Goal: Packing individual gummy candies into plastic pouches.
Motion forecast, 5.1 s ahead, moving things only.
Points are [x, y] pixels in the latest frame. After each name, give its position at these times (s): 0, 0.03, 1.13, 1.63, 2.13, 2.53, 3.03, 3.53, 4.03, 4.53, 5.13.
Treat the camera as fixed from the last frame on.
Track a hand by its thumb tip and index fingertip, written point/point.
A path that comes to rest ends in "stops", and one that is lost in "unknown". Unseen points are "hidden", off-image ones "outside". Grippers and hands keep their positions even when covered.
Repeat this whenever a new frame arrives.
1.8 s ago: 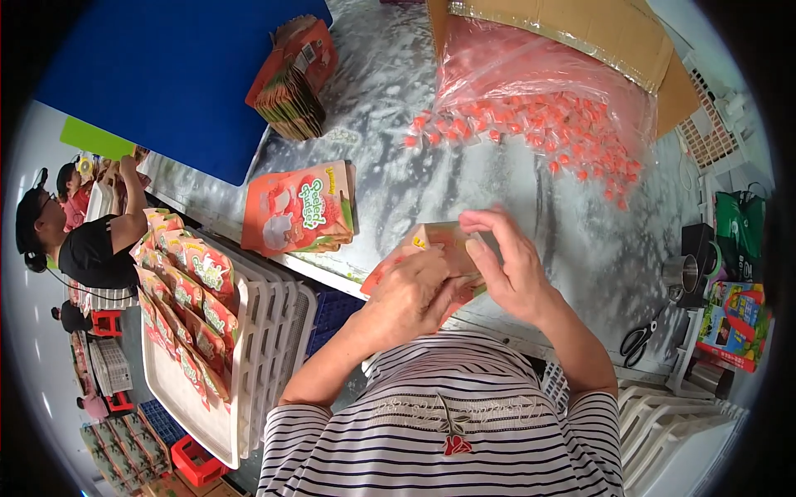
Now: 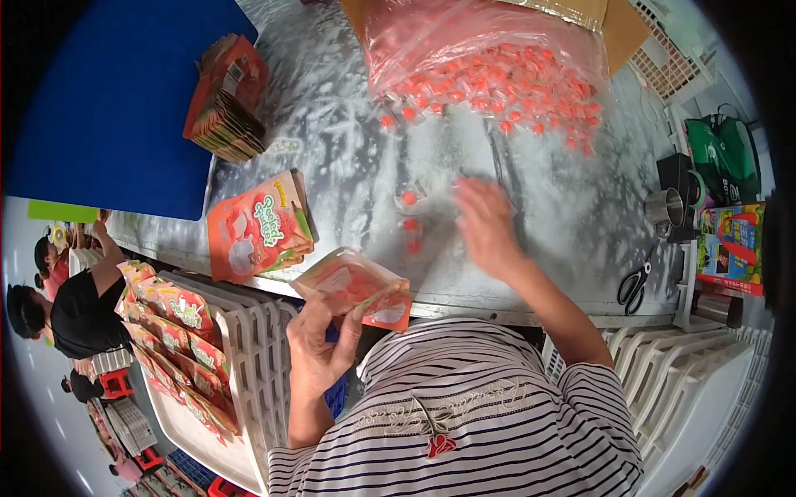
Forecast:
red Peeled Fudge pouch: [354, 290] [356, 292] [359, 288] [396, 271] [399, 258] [400, 249] [408, 276] [441, 279] [411, 256] [429, 259] [436, 262]
handful of wrapped red gummies: [435, 211] [438, 212] [417, 221] [501, 197] [434, 217] hidden hidden hidden hidden hidden hidden
left hand: [361, 309]/[355, 306] [359, 309]/[352, 306] [361, 304]/[353, 305] [397, 294]/[393, 289] [439, 276]/[442, 263] [425, 275]/[428, 263] [398, 325]/[387, 245] [422, 275]/[428, 237] [364, 239]/[389, 249] [353, 225]/[385, 231] [404, 241]/[411, 226]
right hand: [463, 223]/[459, 193] [481, 214]/[476, 187] [398, 252]/[391, 199] [477, 196]/[479, 193] [435, 213]/[424, 198] [445, 270]/[442, 246] [473, 296]/[463, 290] [474, 316]/[450, 274] [440, 232]/[431, 182] [466, 208]/[451, 204] [445, 229]/[430, 220]

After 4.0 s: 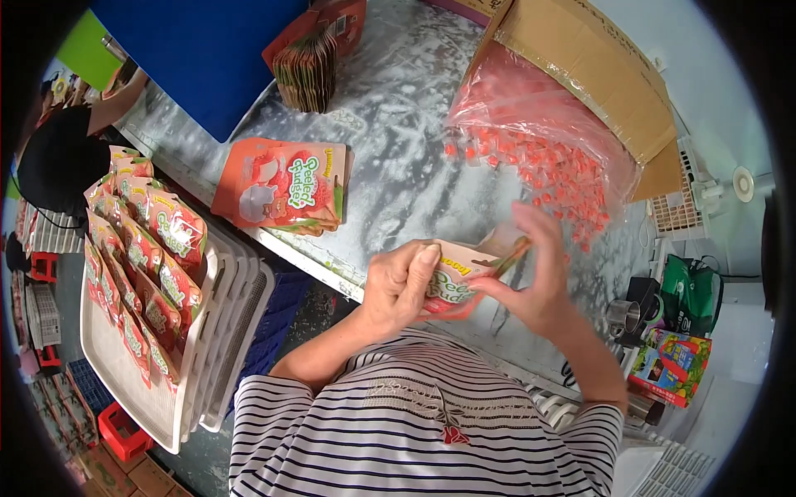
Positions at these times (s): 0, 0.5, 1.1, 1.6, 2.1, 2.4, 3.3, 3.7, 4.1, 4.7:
red Peeled Fudge pouch: [460, 278] [462, 285] [462, 289] [448, 272] [433, 219] [188, 227] hidden hidden hidden hidden
red Peeled Fudge pouch: [282, 184] [282, 184] [282, 184] [282, 184] [282, 184] [282, 184] [282, 184] [277, 182] [383, 249] [403, 296]
left hand: [432, 249]/[439, 264] [424, 232]/[440, 248] [448, 262]/[454, 251] [433, 240]/[436, 245] [439, 277]/[393, 208] [211, 271]/[147, 252] [311, 214]/[291, 177] [330, 204]/[324, 193] [430, 293]/[437, 273] [411, 295]/[443, 272]
right hand: [487, 268]/[504, 230] [500, 256]/[488, 247] [477, 265]/[467, 253] [483, 260]/[479, 257] [449, 250]/[449, 220] [356, 300]/[340, 278] [433, 260]/[426, 259] [427, 268]/[419, 267] [441, 258]/[438, 271] [435, 292]/[440, 296]

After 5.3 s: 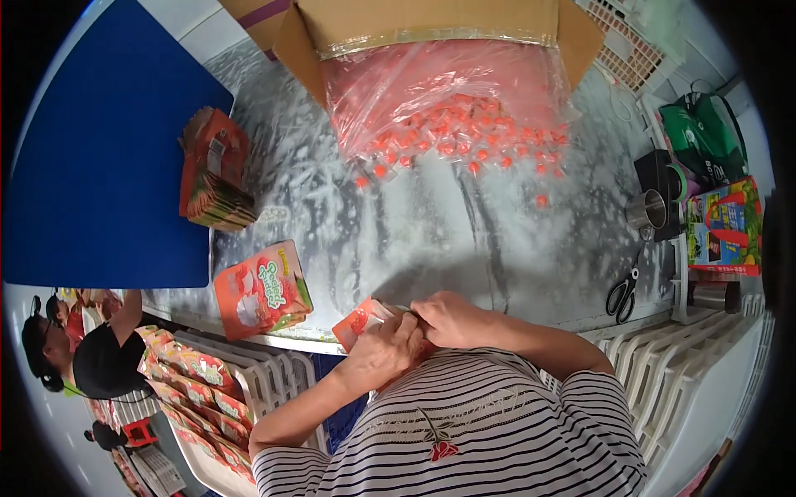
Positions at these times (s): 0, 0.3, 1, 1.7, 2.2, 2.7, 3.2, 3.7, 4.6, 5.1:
red Peeled Fudge pouch: [379, 329] [379, 320] [391, 317] [408, 325] [391, 333] [371, 343] [380, 342] [387, 341] [399, 332] [415, 332]
handful of wrapped red gummies: hidden hidden hidden hidden [457, 209] [460, 252] [454, 259] [468, 269] [492, 260] [431, 273]
left hand: [405, 345]/[410, 329] [408, 339]/[411, 327] [422, 345]/[425, 333] [409, 324]/[405, 318] [389, 323]/[381, 322] [362, 329]/[353, 327] [372, 332]/[364, 320] [377, 330]/[370, 316] [393, 324]/[386, 318] [428, 321]/[424, 311]
right hand: [422, 326]/[419, 316] [422, 312]/[420, 304] [431, 291]/[431, 290] [442, 188]/[447, 160] [446, 243]/[449, 196] [518, 222]/[510, 211] [457, 263]/[445, 235] [456, 283]/[451, 259] [477, 269]/[476, 251] [424, 261]/[420, 262]

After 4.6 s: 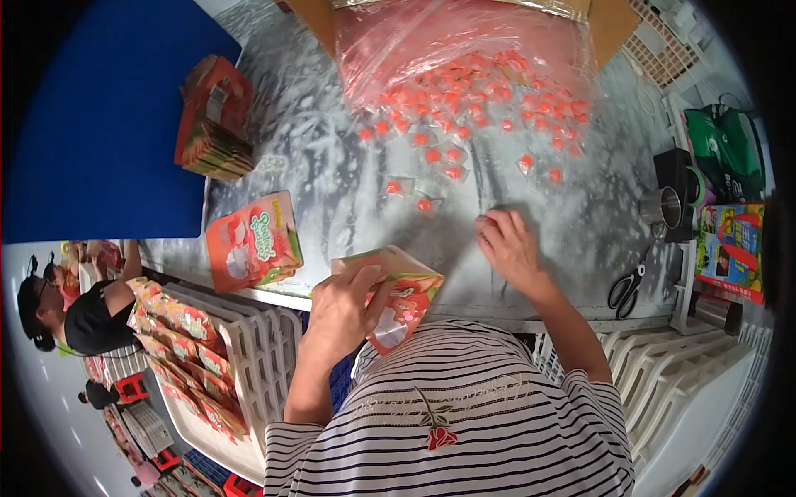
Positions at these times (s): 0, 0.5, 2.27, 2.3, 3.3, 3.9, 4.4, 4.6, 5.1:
red Peeled Fudge pouch: [392, 296] [408, 298] [393, 277] [394, 275] [400, 293] [398, 295] [399, 293] [400, 291] [385, 295]
handful of wrapped red gummies: [498, 231] [432, 235] hidden hidden hidden hidden hidden hidden hidden
handful of wrapped red gummies: hidden hidden hidden hidden [415, 180] [453, 212] [453, 231] [492, 212] [404, 255]
left hand: [386, 286]/[378, 279] [423, 287]/[420, 275] [434, 297]/[436, 282] [434, 299]/[436, 284] [400, 293]/[396, 287] [393, 293]/[388, 287] [397, 293]/[392, 287] [400, 289]/[395, 283] [403, 290]/[403, 279]
right hand: [481, 238]/[481, 219] [426, 221]/[421, 221] [435, 316]/[428, 299] [436, 313]/[429, 297] [402, 203]/[394, 186] [465, 239]/[463, 184] [446, 244]/[439, 227] [474, 211]/[476, 205] [403, 250]/[397, 236]

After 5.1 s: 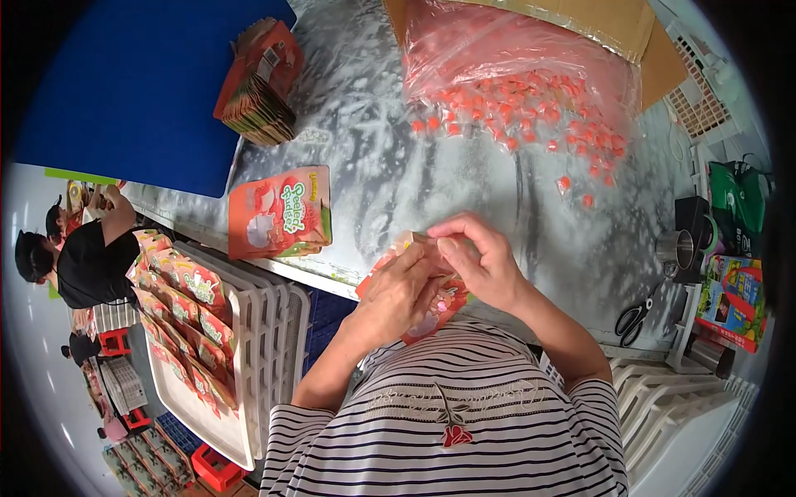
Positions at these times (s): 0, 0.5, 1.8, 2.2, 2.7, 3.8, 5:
red Peeled Fudge pouch: [417, 286] [427, 277] [439, 279] [435, 274] [434, 279] [431, 275] [430, 272]
handful of wrapped red gummies: hidden hidden hidden [508, 191] [506, 220] [506, 220] [521, 228]
left hand: [435, 283]/[438, 272] [445, 289]/[449, 277] [431, 285]/[428, 277] [429, 282]/[424, 274] [424, 288]/[423, 278] [423, 281]/[417, 274] [427, 281]/[424, 273]
right hand: [445, 244]/[441, 228] [466, 282]/[462, 251] [508, 149]/[526, 124] [511, 185]/[517, 173] [492, 169]/[490, 152] [490, 172]/[496, 165] [506, 225]/[507, 215]

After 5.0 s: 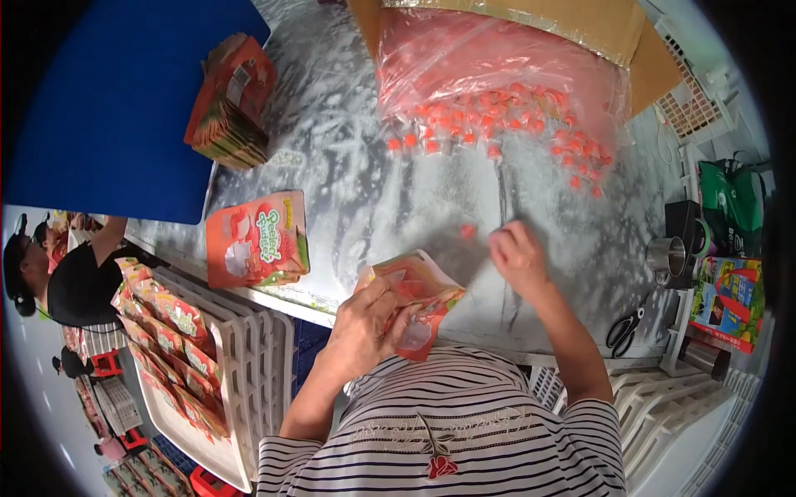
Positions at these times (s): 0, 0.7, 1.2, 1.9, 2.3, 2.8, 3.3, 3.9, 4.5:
red Peeled Fudge pouch: [413, 302] [400, 308] [413, 302] [408, 306] [427, 323] [424, 309] [423, 307] [430, 301] [431, 305]
handful of wrapped red gummies: [507, 246] [424, 276] hidden hidden hidden hidden hidden hidden hidden
single wrapped red gummy: [468, 231] [468, 231] [486, 230] hidden hidden hidden hidden hidden hidden
left hand: [409, 311]/[406, 303] [414, 309]/[416, 297] [418, 320]/[417, 310] [450, 348]/[451, 319] [429, 309]/[447, 289] [409, 296]/[433, 297] [393, 286]/[423, 287] [366, 268]/[396, 279] [415, 290]/[420, 277]
right hand: [492, 243]/[492, 233] [420, 287]/[415, 268] [491, 242]/[478, 221] [445, 334]/[428, 319] [457, 332]/[456, 319] [440, 335]/[440, 310] [459, 317]/[445, 284] [475, 274]/[469, 267] [450, 281]/[440, 270]

